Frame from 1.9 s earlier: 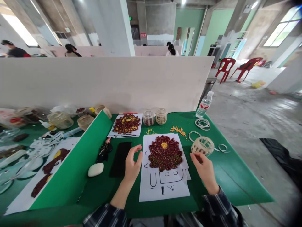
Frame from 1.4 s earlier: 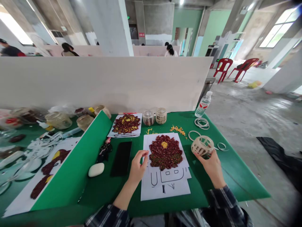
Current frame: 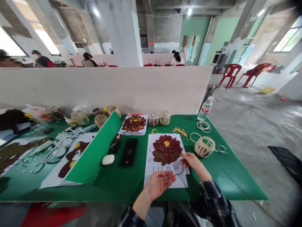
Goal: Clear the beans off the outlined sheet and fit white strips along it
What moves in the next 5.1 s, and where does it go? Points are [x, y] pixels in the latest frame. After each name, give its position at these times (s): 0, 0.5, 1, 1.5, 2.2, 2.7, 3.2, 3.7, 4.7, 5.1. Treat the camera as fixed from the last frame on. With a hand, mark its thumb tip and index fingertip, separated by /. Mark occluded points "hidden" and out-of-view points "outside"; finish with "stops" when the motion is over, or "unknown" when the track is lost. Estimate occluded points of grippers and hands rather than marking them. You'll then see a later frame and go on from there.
paper sheet with red bean flower mosaic: [168, 149] [168, 149] [168, 150] [168, 150] [168, 149] [169, 150] [179, 150] [183, 141] [169, 142] [168, 143]
left hand: [166, 175]/[173, 174] [177, 162]/[179, 159] unknown
right hand: [180, 154]/[183, 160] [180, 152]/[180, 155] [180, 154]/[179, 156] [181, 152]/[182, 157] [179, 150]/[178, 153] [179, 151]/[178, 152] [182, 151]/[179, 153] [178, 150]/[175, 151] [175, 150]/[177, 150] [174, 149]/[178, 150]

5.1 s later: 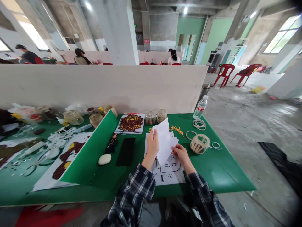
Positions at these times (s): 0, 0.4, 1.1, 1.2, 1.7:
left hand: [155, 129]/[159, 133] [149, 130]/[152, 132] [145, 138]/[147, 134] stops
right hand: [171, 147]/[175, 147] [174, 143]/[177, 145] [175, 139]/[178, 142] stops

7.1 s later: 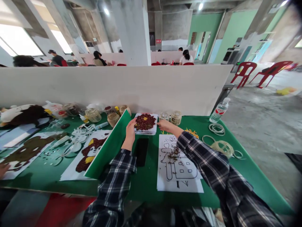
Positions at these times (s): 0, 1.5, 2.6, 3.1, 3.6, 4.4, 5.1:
handful of loose dark red beans: [174, 153] [174, 153] [174, 153] [181, 147] [180, 145] [183, 144] [181, 143]
left hand: [136, 123]/[135, 119] [150, 166]/[151, 158] [174, 160]/[174, 155] [175, 167]/[175, 151] [177, 154]/[177, 147] [178, 141]/[182, 140] [177, 142]/[181, 143]

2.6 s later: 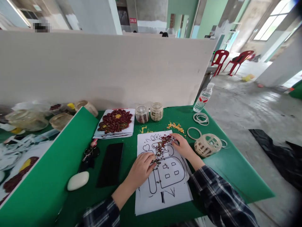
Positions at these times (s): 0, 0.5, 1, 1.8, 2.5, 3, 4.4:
handful of loose dark red beans: [163, 143] [165, 144] [164, 143] [167, 141] [165, 140] [164, 140] [160, 148]
left hand: [156, 165]/[157, 158] [158, 173]/[158, 153] [160, 157]/[159, 147] [161, 140]/[166, 138] [159, 141]/[164, 143] [159, 144]/[162, 145] [161, 141]/[163, 141]
right hand: [173, 142]/[169, 135] [172, 150]/[170, 136] [171, 145]/[170, 137] [169, 143]/[168, 137] [166, 139]/[169, 137] [164, 138]/[169, 136] [163, 145]/[161, 145]

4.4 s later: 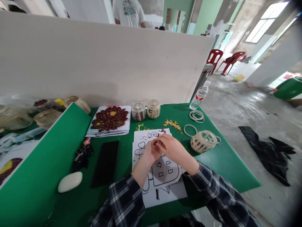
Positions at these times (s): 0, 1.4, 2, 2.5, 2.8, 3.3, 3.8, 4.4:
handful of loose dark red beans: [157, 146] [145, 153] [146, 152] [146, 152] [147, 152] [147, 151] [148, 153] [150, 154]
left hand: [159, 139]/[160, 138] [150, 148]/[154, 137] [148, 144]/[154, 139] stops
right hand: [160, 142]/[159, 142] [180, 143]/[176, 142] [170, 135]/[168, 134] [165, 134]/[170, 135] [167, 134]/[169, 135] [171, 135]/[171, 135] [157, 149]/[160, 149] [168, 137]/[172, 138]

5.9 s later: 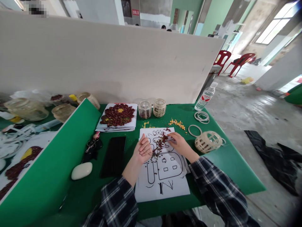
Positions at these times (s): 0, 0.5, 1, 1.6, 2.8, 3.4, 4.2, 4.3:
left hand: [145, 136]/[142, 144] [148, 136]/[146, 141] stops

